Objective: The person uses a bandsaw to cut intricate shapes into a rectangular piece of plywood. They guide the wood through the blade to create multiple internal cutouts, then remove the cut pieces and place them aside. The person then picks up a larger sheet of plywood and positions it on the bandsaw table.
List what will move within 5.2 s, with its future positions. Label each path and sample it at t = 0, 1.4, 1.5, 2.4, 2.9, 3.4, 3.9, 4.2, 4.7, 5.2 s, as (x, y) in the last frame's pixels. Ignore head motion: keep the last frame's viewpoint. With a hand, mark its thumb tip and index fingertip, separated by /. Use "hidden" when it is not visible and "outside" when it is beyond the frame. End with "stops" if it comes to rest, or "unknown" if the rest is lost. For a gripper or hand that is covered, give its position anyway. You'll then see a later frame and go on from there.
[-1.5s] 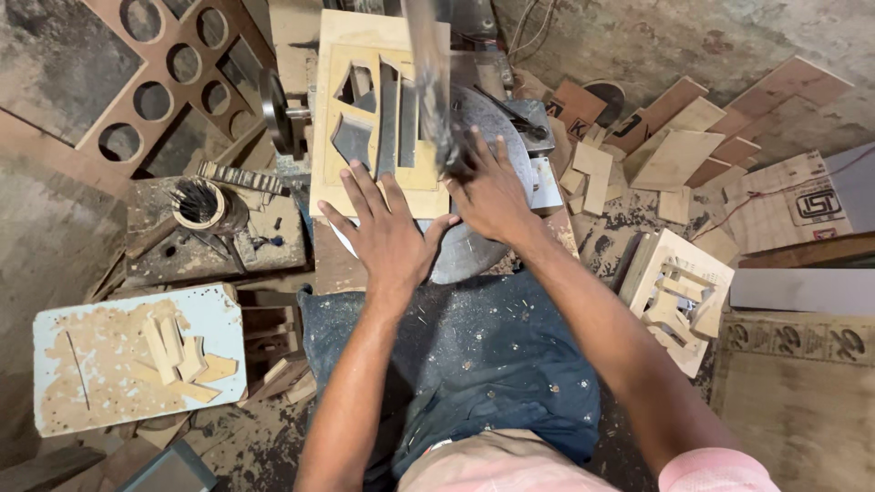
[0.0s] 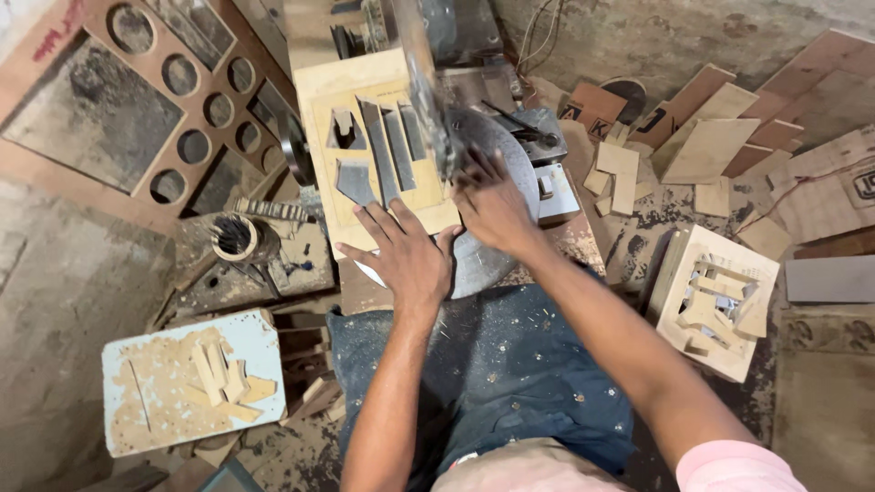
plywood panel with cutouts: (379, 150) (370, 153) (368, 155) (351, 213) (377, 263) (370, 264) (366, 255) (367, 245) (364, 244) (355, 173)
left hand: (459, 222)/(389, 202) (412, 242)/(394, 206) (412, 242)/(394, 206) (463, 301)/(429, 251) (506, 291)/(468, 254) (497, 290)/(464, 257) (495, 286)/(462, 250) (490, 282)/(457, 247) (491, 284)/(457, 246) (401, 276)/(389, 226)
right hand: (456, 193)/(453, 179) (459, 217)/(462, 194) (459, 218)/(463, 194) (466, 210)/(466, 186) (468, 202)/(459, 183) (465, 204)/(458, 187) (466, 198)/(464, 184) (465, 190)/(467, 180) (464, 192)/(455, 171) (458, 210)/(459, 181)

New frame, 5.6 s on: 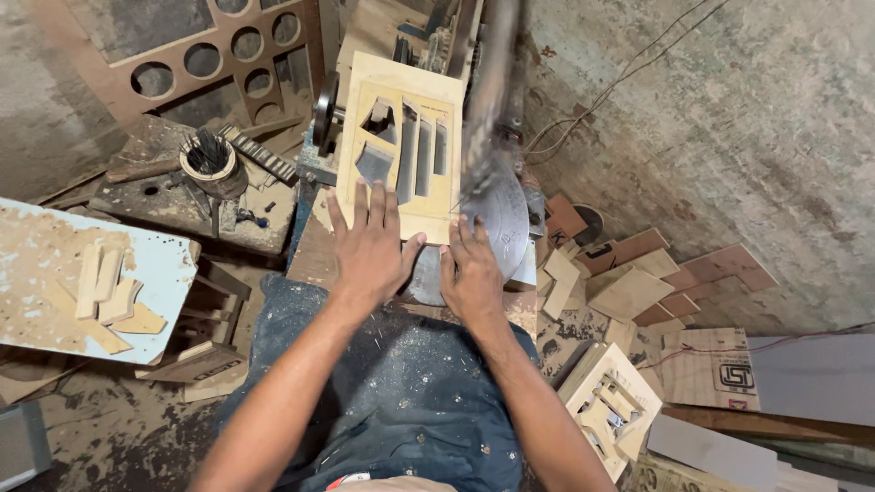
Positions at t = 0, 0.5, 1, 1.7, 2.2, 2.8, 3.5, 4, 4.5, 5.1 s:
plywood panel with cutouts: (401, 148) (441, 150) (462, 172) (450, 185) (447, 193) (439, 196) stops
metal saw arm with blade clamp: (489, 102) (489, 102) (489, 102) (489, 102) (489, 102) (489, 102) (495, 83) (504, 77) (503, 72) (505, 84)
left hand: (424, 231)/(390, 184) (426, 199)/(427, 155) (420, 219)/(432, 180) (402, 237)/(410, 196) (395, 242)/(407, 202) (379, 240)/(391, 203) (468, 223)/(454, 211) (469, 222)/(464, 208) (472, 224)/(463, 214) (467, 218)/(465, 208)
right hand: (446, 250)/(454, 224) (422, 249)/(441, 230) (408, 265)/(431, 248) (496, 269)/(509, 236) (503, 382)/(512, 371) (516, 457)/(527, 421) (488, 97)/(470, 109) (513, 111)/(495, 126) (497, 216)/(496, 213) (498, 158)/(502, 158)

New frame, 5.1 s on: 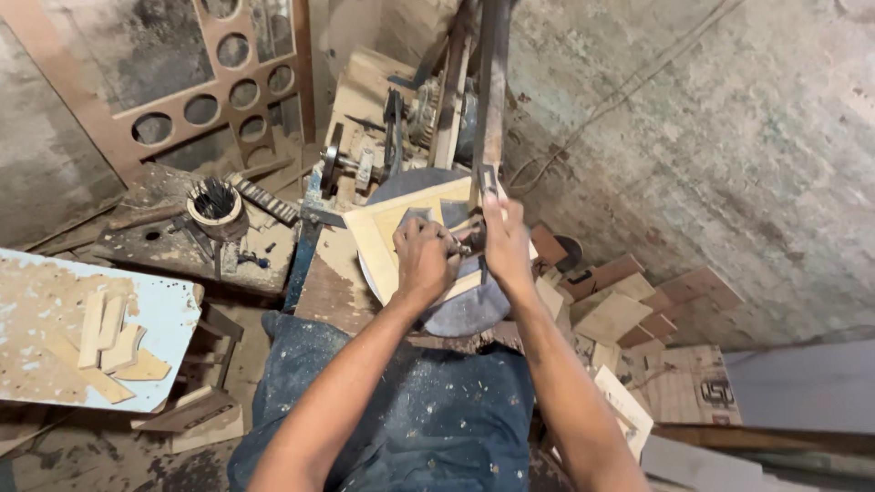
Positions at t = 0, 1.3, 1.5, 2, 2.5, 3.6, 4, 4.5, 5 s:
plywood panel with cutouts: (435, 243) (435, 234) (440, 229) (317, 314) (335, 426) (329, 459) (299, 433) (284, 426) (288, 424)
bunch of small plywood cutouts: (107, 332) (107, 332) (107, 332) hidden hidden (106, 309) (226, 383) (299, 390) (330, 392)
metal saw arm with blade clamp: (489, 137) (486, 105) (486, 105) hidden hidden hidden hidden hidden hidden
left hand: (460, 256)/(458, 247) (396, 272)/(377, 244) (395, 262)/(370, 225) (203, 414)/(181, 348) (176, 437)/(193, 432) (138, 349)/(93, 306) (251, 417)/(228, 371) (331, 410)/(301, 362) (372, 419)/(358, 389)
right hand: (487, 202)/(490, 201) (502, 226)/(513, 240) (521, 217)/(525, 231) (442, 328)/(426, 314) (400, 402)/(401, 394) (401, 426)/(399, 423) (377, 408)/(373, 405) (387, 380)/(363, 390) (404, 368)/(360, 382)

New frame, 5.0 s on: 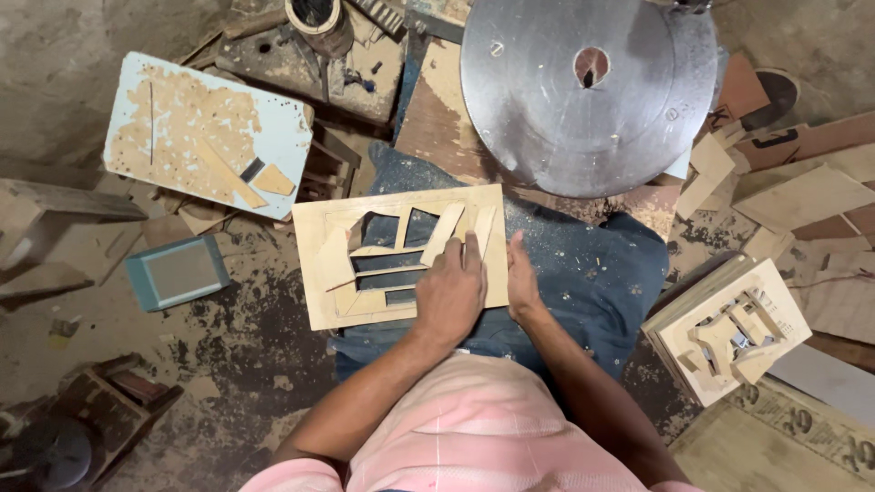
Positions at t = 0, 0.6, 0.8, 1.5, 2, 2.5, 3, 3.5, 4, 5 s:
plywood panel with cutouts: (401, 256) (427, 259) (434, 268) (434, 270) (424, 257) (421, 262) (407, 279) (394, 260) (391, 249) (708, 331)
bunch of small plywood cutouts: (437, 238) (445, 240) (452, 245) (457, 248) (444, 236) (441, 241) (436, 255) (421, 241) (416, 230) (739, 366)
pentagonal plywood cutout: (273, 180) (273, 180) (273, 180) (239, 187) (381, 298) (390, 297) (381, 315) (361, 297) (343, 281) (689, 283)
long narrow plywood strip: (230, 172) (230, 172) (230, 172) (230, 172) (230, 172) (221, 185) (221, 190) (414, 287) (417, 253) (690, 345)
left hand: (478, 270)/(467, 238) (276, 185)/(268, 187) (243, 178)/(193, 173) (262, 185)/(218, 165) (383, 323)/(377, 292) (238, 189)/(214, 184) (262, 180)/(244, 193) (400, 330)/(392, 292) (399, 307)/(391, 281) unknown
right hand: (520, 225)/(471, 229) (523, 238)/(497, 246) (522, 248)/(496, 255) (527, 247)/(504, 253) (518, 242)/(495, 250) (513, 245)/(490, 261) (505, 253)/(488, 267) (496, 250)/(479, 251) (471, 263)/(459, 251) (680, 397)/(684, 388)

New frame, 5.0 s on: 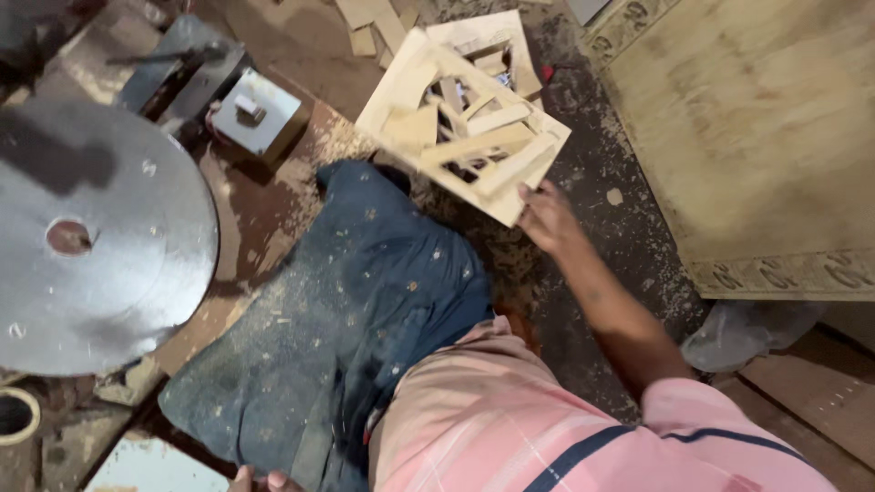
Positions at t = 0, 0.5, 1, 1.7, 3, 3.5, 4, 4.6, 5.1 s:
plywood panel with cutouts: (462, 127) (501, 84) (500, 81) hidden hidden hidden (392, 172) stops
bunch of small plywood cutouts: (492, 123) (518, 89) (516, 86) hidden hidden hidden hidden hidden hidden
pentagonal plywood cutout: (412, 128) (471, 52) (470, 49) hidden hidden hidden hidden hidden hidden
long narrow plywood strip: (476, 145) (501, 93) (499, 87) hidden hidden hidden hidden hidden hidden
long plywood board with white paper template: hidden hidden hidden hidden outside outside (198, 278) (120, 160) outside
right hand: (515, 179)/(514, 166) (513, 119)/(510, 110) (503, 118)/(501, 112) (318, 73)/(321, 84) (246, 127)/(248, 107) outside (231, 196)/(250, 219) (108, 141)/(173, 179) (4, 177)/(98, 261)

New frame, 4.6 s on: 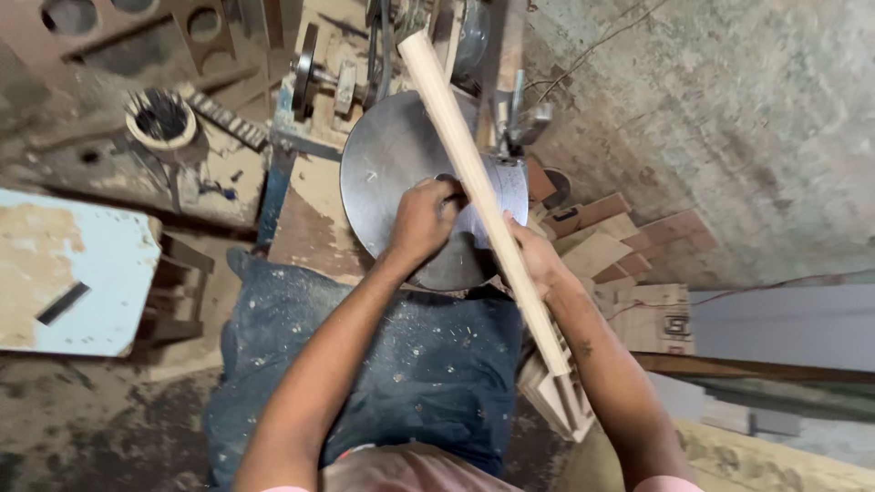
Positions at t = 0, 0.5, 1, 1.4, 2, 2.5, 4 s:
long plywood board with white paper template: (485, 205) (490, 180) (493, 175) (502, 177) (499, 182) (477, 197) (430, 216)
left hand: (462, 191)/(478, 175) (473, 189)/(475, 187) (469, 182)/(468, 185) (468, 187)/(468, 184) (474, 186)/(477, 185) (448, 168)/(452, 165) (459, 189)/(458, 142)
right hand: (499, 199)/(483, 236) (544, 213)/(474, 247) (519, 210)/(483, 235) (522, 213)/(488, 241) (526, 202)/(487, 240) (507, 188)/(490, 213) (525, 70)/(553, 59)

